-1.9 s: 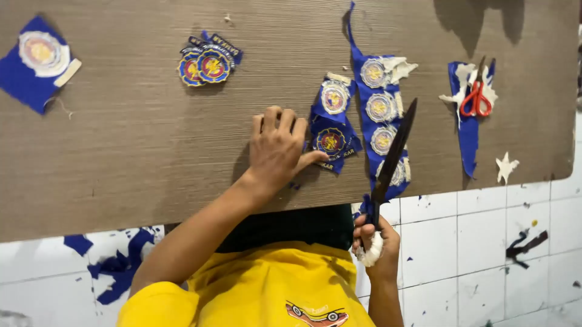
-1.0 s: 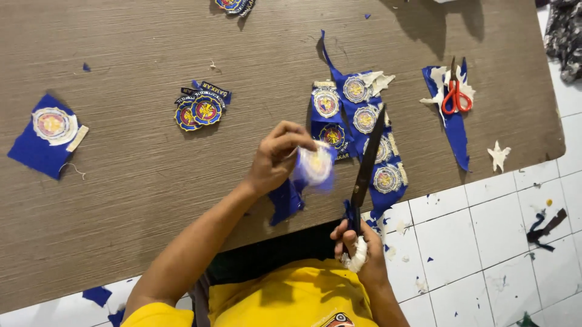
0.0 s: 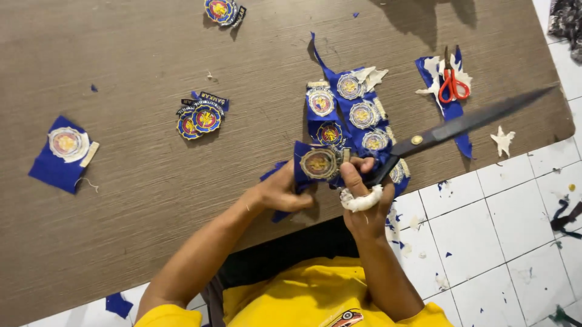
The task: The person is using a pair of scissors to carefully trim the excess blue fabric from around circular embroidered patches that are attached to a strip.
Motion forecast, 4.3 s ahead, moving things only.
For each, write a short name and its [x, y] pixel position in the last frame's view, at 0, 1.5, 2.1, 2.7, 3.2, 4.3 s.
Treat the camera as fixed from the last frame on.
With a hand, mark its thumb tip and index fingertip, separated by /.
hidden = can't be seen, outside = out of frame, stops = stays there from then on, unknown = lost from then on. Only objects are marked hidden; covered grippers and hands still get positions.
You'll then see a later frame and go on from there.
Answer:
large black shears with wrapped handles: [427, 139] [420, 132] [352, 211] [339, 210] stops
single embroidered patch on blue fabric: [318, 163] [328, 158] [306, 115] [311, 139] [332, 142] [324, 152]
left hand: [313, 196]/[311, 197] [313, 162]/[318, 157] [297, 141]/[301, 138] [309, 155]/[307, 152] [311, 158]/[292, 127] [317, 169]/[290, 156]
right hand: [336, 164]/[352, 170] [345, 170]/[356, 176] [365, 257]/[355, 260] [357, 248]/[346, 256] [364, 249]/[344, 252] [352, 246]/[349, 252]

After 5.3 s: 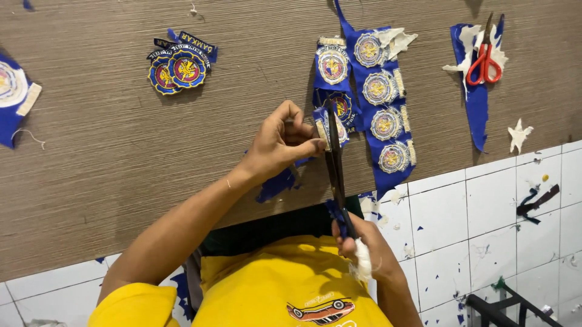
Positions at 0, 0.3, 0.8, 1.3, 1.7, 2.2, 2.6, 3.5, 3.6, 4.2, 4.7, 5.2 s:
large black shears with wrapped handles: [339, 189] [348, 191] [352, 188] [352, 190] [348, 193] [347, 193] [346, 193] [337, 187] [336, 186] [336, 182] [334, 180] [335, 177]
single embroidered patch on blue fabric: [333, 130] [333, 116] [330, 120] [331, 120] [334, 131] [335, 133] [333, 134] [329, 120] [328, 119] [320, 120] [316, 127] [316, 127]
left hand: [322, 145]/[296, 128] [317, 134]/[320, 117] [320, 135]/[318, 123] [320, 141]/[312, 119] [322, 149]/[299, 122] [321, 150]/[297, 124] [321, 150]/[295, 125] [318, 147]/[299, 123] [316, 147]/[309, 111] [318, 139]/[306, 139] [321, 147]/[315, 147] [324, 149]/[322, 144]
right hand: [346, 245]/[334, 237] [365, 248]/[336, 234] [358, 242]/[346, 236] [365, 249]/[349, 238] [364, 248]/[350, 239] [360, 246]/[351, 238] [358, 249]/[352, 238] [350, 245]/[337, 237] [346, 244]/[334, 237] [343, 242]/[333, 229] [348, 245]/[324, 225] [343, 241]/[327, 224]

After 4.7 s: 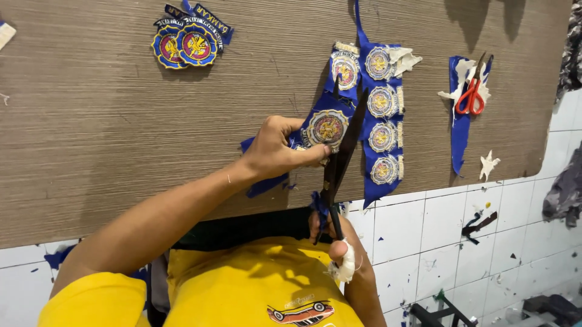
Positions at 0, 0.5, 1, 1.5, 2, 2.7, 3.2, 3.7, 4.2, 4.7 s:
single embroidered patch on blue fabric: [326, 130] [325, 130] [325, 129] [325, 130] [326, 133] [324, 133] [323, 146] stops
left hand: [328, 151]/[320, 150] [331, 153]/[328, 148] [330, 151]/[325, 151] [330, 151]/[326, 151] [331, 156]/[323, 156] [327, 145]/[317, 153] [331, 151]/[326, 149] [334, 154]/[330, 158] [332, 149]/[324, 155] [333, 149]/[324, 157]
right hand: [343, 251]/[313, 228] [338, 246]/[316, 228] [336, 244]/[321, 227] [337, 241]/[324, 226] [345, 246]/[323, 227] [340, 243]/[326, 227] [344, 249]/[323, 226] [343, 248]/[319, 224] [341, 242]/[322, 226] [342, 242]/[327, 228]

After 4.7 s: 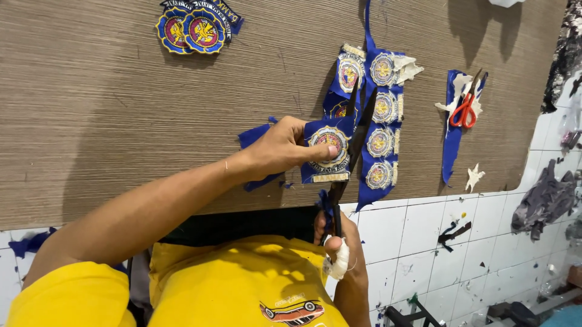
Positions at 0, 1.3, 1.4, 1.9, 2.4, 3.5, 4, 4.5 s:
right hand: [337, 244]/[320, 229] [340, 249]/[319, 230] [342, 250]/[317, 231] [339, 248]/[318, 230] [331, 245]/[319, 228] [350, 257]/[325, 239] [345, 253]/[326, 238] [332, 248]/[319, 232]

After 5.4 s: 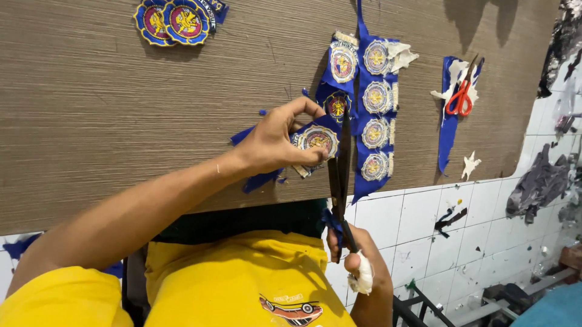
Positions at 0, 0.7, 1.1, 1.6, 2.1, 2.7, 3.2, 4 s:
large black shears with wrapped handles: [339, 200] [338, 200] [337, 200] [336, 195] [335, 190] [334, 185] [335, 190] [334, 198]
left hand: [327, 158]/[323, 122] [323, 157]/[313, 118] [322, 156]/[313, 117] [319, 153]/[315, 119] [329, 156]/[317, 127] [329, 152]/[319, 131] [327, 153]/[326, 148] [308, 158]/[298, 155]
right hand: [357, 260]/[333, 248] [357, 262]/[333, 246] [356, 260]/[332, 246] [350, 255]/[331, 245] [344, 251]/[323, 234] [337, 245]/[321, 231] [341, 250]/[325, 238] [336, 253]/[330, 245]

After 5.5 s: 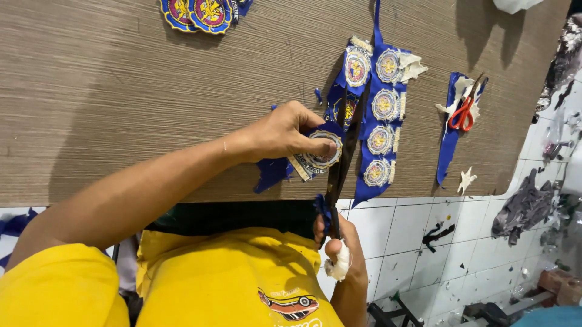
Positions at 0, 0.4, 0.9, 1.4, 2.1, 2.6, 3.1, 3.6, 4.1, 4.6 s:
single embroidered patch on blue fabric: [321, 149] [321, 148] [316, 154] [313, 157] [316, 156] [319, 158] [322, 150] [330, 133] [334, 110] [334, 125]
left hand: [337, 150]/[315, 155] [336, 152]/[328, 154] [329, 158]/[311, 158] [326, 163]/[316, 163] [331, 160]/[304, 156] [338, 158]/[302, 159] [335, 153]/[331, 155] [339, 140]/[342, 125] [339, 118]/[338, 104] [340, 137]/[336, 124]
right hand: [337, 247]/[318, 231] [334, 242]/[321, 232] [346, 254]/[327, 237] [349, 255]/[328, 239] [347, 252]/[328, 237] [341, 247]/[319, 228] [331, 235]/[319, 225] [338, 235]/[323, 222] [337, 260]/[312, 242] [341, 251]/[321, 234]

